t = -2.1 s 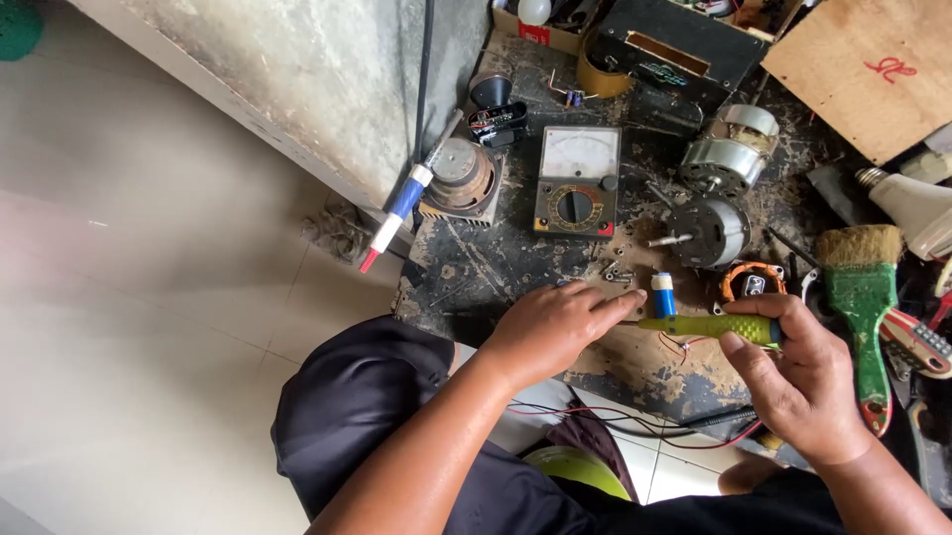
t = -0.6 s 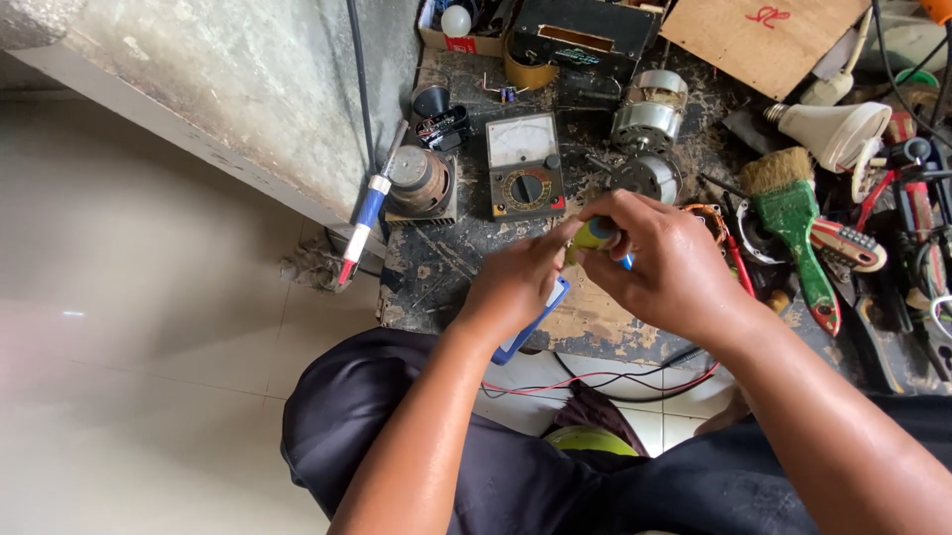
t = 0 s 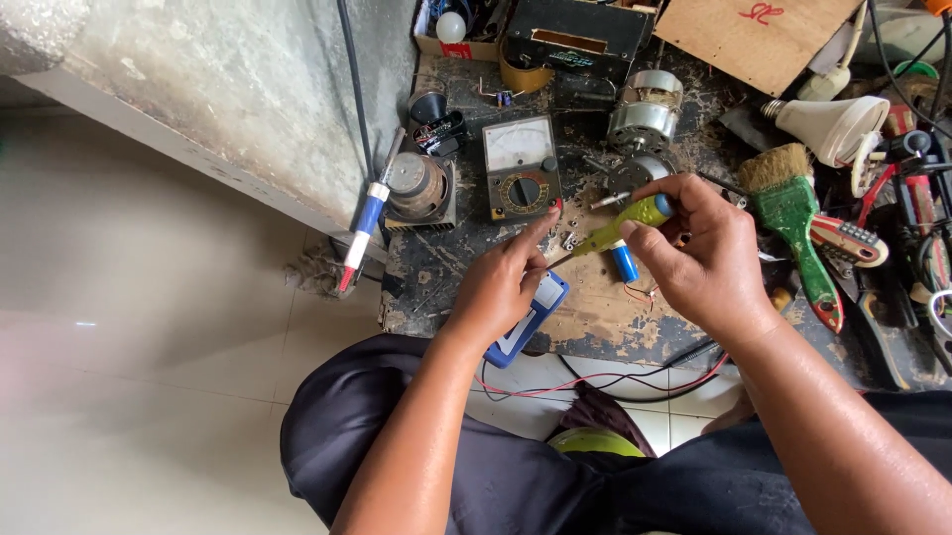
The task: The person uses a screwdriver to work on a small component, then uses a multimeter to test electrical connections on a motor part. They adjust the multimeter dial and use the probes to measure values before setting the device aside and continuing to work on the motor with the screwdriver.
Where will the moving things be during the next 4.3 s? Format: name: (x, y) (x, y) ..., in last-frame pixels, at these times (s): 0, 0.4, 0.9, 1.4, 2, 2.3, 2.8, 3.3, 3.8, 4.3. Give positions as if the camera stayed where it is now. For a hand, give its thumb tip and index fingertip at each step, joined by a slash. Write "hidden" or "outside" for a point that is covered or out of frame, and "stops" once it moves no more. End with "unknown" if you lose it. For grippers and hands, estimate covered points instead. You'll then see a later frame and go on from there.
yellow-green screwdriver: (614, 230) (620, 231) (598, 232) (606, 234) (597, 236) (593, 236) (593, 236) (592, 237) (577, 236) (565, 246)
left hand: (536, 275)/(553, 215) (537, 274)/(555, 212) (539, 279)/(556, 215) (537, 277)/(550, 216) (538, 280)/(558, 220) (536, 281)/(556, 216) (538, 282)/(555, 218) (538, 280)/(563, 225) (541, 275)/(563, 250) (539, 270)/(549, 274)
right hand: (631, 226)/(639, 198) (627, 226)/(638, 202) (601, 244)/(602, 211) (614, 242)/(619, 208) (602, 239)/(604, 206) (599, 241)/(602, 206) (598, 239)/(601, 205) (596, 239)/(600, 208) (583, 245)/(583, 211) (569, 221)/(604, 216)

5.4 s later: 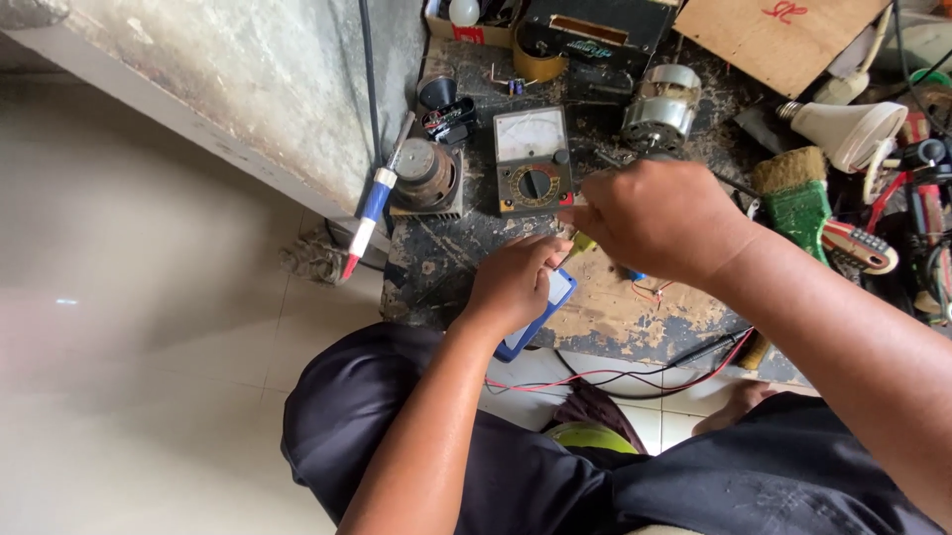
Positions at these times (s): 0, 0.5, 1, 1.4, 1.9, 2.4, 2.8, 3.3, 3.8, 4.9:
yellow-green screwdriver: (582, 242) (580, 229) hidden hidden hidden hidden hidden (793, 185) (741, 179) (748, 189)
blue digital multimeter: (538, 314) (539, 311) (545, 308) (545, 309) (546, 307) (548, 309) (550, 303) (559, 287) (564, 304) (568, 296)
left hand: (541, 270)/(559, 259) (548, 284)/(555, 267) (548, 281)/(554, 270) (548, 281)/(553, 272) (550, 281)/(555, 270) (553, 282)/(555, 269) (554, 282)/(558, 267) (572, 317)/(563, 266) (578, 289)/(570, 239) (552, 253)/(575, 225)
right hand: (581, 214)/(608, 219) (575, 229)/(579, 219) (572, 239)/(597, 234) (578, 233)/(592, 225) (574, 231)/(589, 221) (575, 258)/(570, 251) (567, 244)/(571, 234) (811, 210)/(815, 187) (756, 220)/(759, 187) (601, 335)/(598, 311)

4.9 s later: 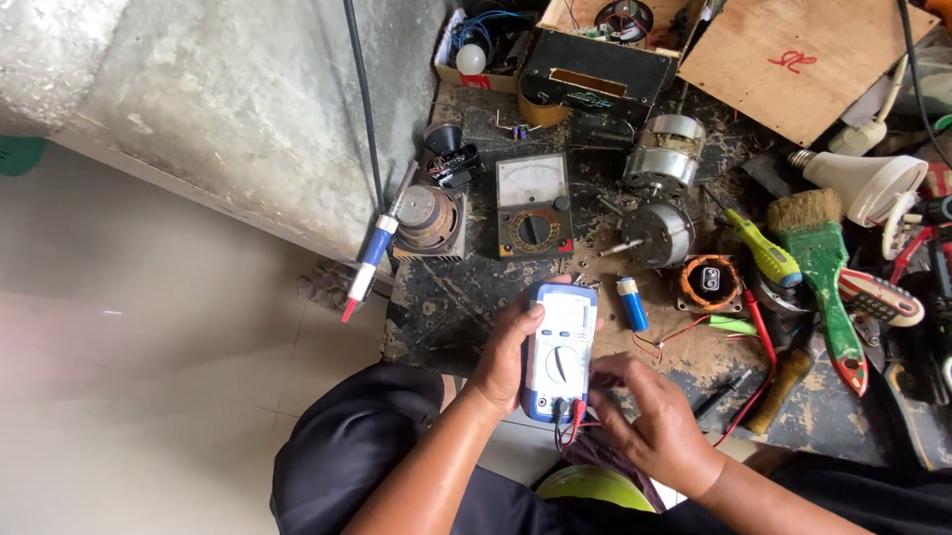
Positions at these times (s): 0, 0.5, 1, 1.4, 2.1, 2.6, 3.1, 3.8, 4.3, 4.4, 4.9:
blue digital multimeter: (561, 352) (579, 360) (531, 339) (518, 329) stops
red test probe: (759, 321) (759, 321) (759, 321) (759, 321) (759, 321) (756, 309) (750, 319) (739, 350) (686, 348) (682, 349) (662, 353)
black test probe: (716, 397) (716, 397) (697, 386) (683, 377) (658, 342) (648, 334) (666, 328) (646, 326) hidden hidden hidden
left hand: (542, 312)/(569, 280) (570, 316)/(590, 282) (504, 297)/(508, 279) (493, 299)/(485, 263) (669, 362)/(667, 340) (659, 345)/(663, 322) (665, 336)/(676, 312) (661, 320)/(669, 324) (665, 324)/(668, 328) (662, 323)/(666, 330) (647, 328)/(651, 338)
right hand: (593, 396)/(590, 370) (598, 389)/(592, 355) (676, 380)/(695, 374) (709, 385)/(716, 366) (689, 358)/(693, 348) (754, 320)/(790, 343) (722, 336)/(756, 332) (767, 384)/(773, 386) (721, 383)/(730, 382) (715, 385)/(723, 382) (690, 385)/(692, 381)

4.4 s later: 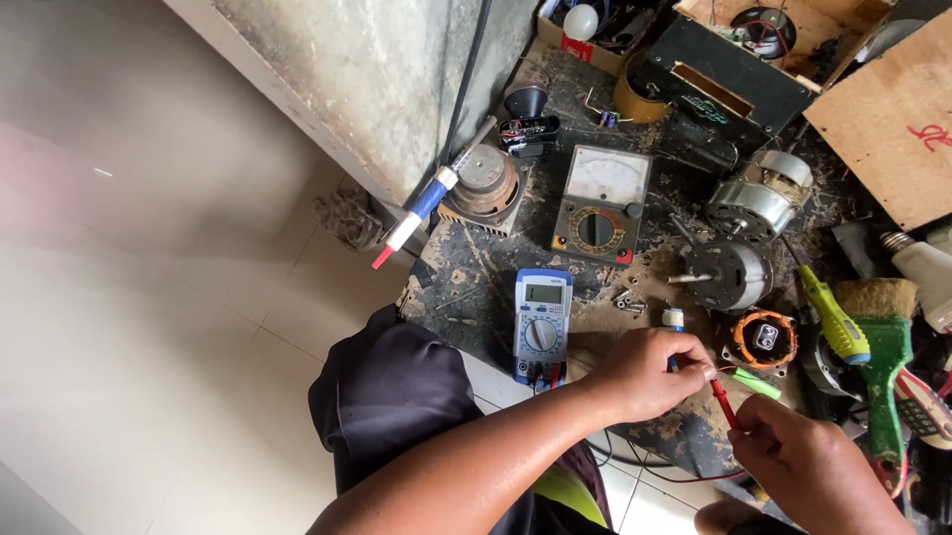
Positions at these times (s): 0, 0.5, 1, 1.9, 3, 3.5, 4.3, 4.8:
red test probe: (723, 403) (700, 402) (683, 389) (539, 392) (585, 410) (584, 408) (556, 410) (553, 424)
left hand: (711, 371)/(711, 378) (694, 370)/(694, 381) (684, 370)/(682, 372) (586, 306)/(592, 311) (605, 322)/(604, 332) (606, 321)/(604, 330) (595, 325)/(592, 335) (591, 329)/(583, 341)
right hand: (734, 442)/(743, 441) (711, 436)/(714, 432) (698, 409)/(692, 390) (564, 345)/(568, 349) (603, 327)/(607, 338) (598, 328)/(602, 341) (558, 334)/(561, 350) (550, 323)/(555, 340)

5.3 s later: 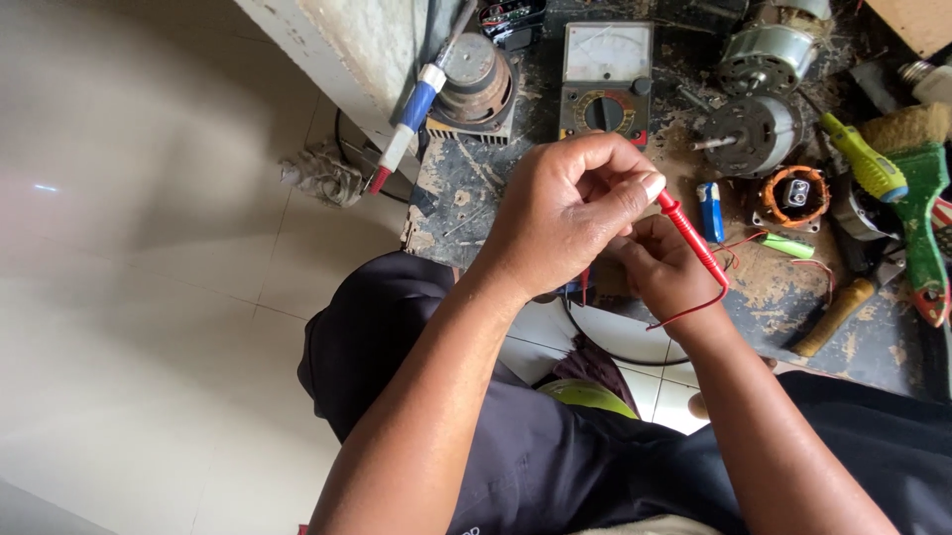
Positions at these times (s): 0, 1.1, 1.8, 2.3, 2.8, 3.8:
red test probe: (690, 236) (694, 240) (687, 235) (726, 262) (709, 251) (733, 248)
left hand: (658, 178)/(655, 197) (660, 181)/(655, 196) (649, 180)/(656, 184) (708, 246)/(705, 252) (715, 233)/(710, 234) (744, 219)/(741, 226)
right hand: (611, 235)/(619, 248) (606, 240)/(598, 230) (701, 210)/(663, 216) (714, 282)/(718, 292) (715, 259)/(717, 246) (702, 265)/(693, 257)

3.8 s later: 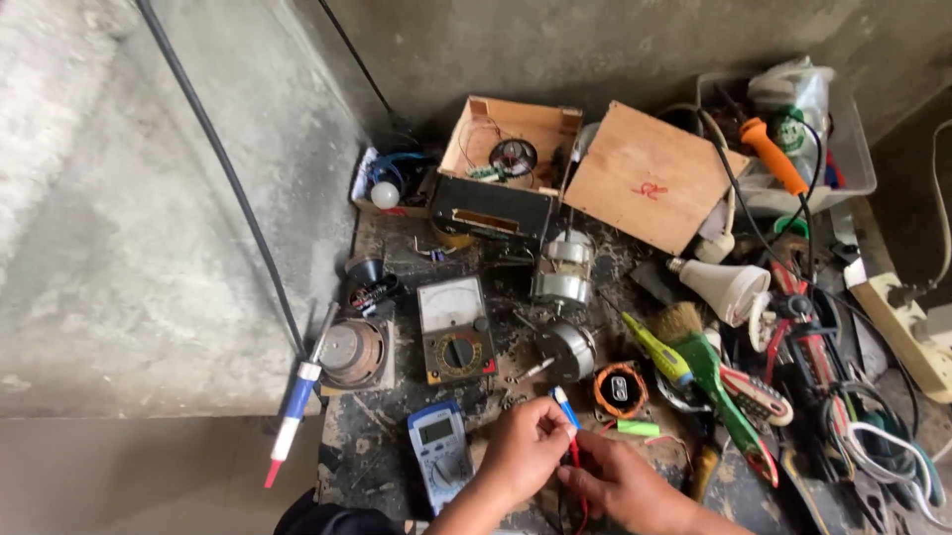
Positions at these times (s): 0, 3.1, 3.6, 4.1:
red test probe: (576, 453) hidden (569, 434) (566, 449)

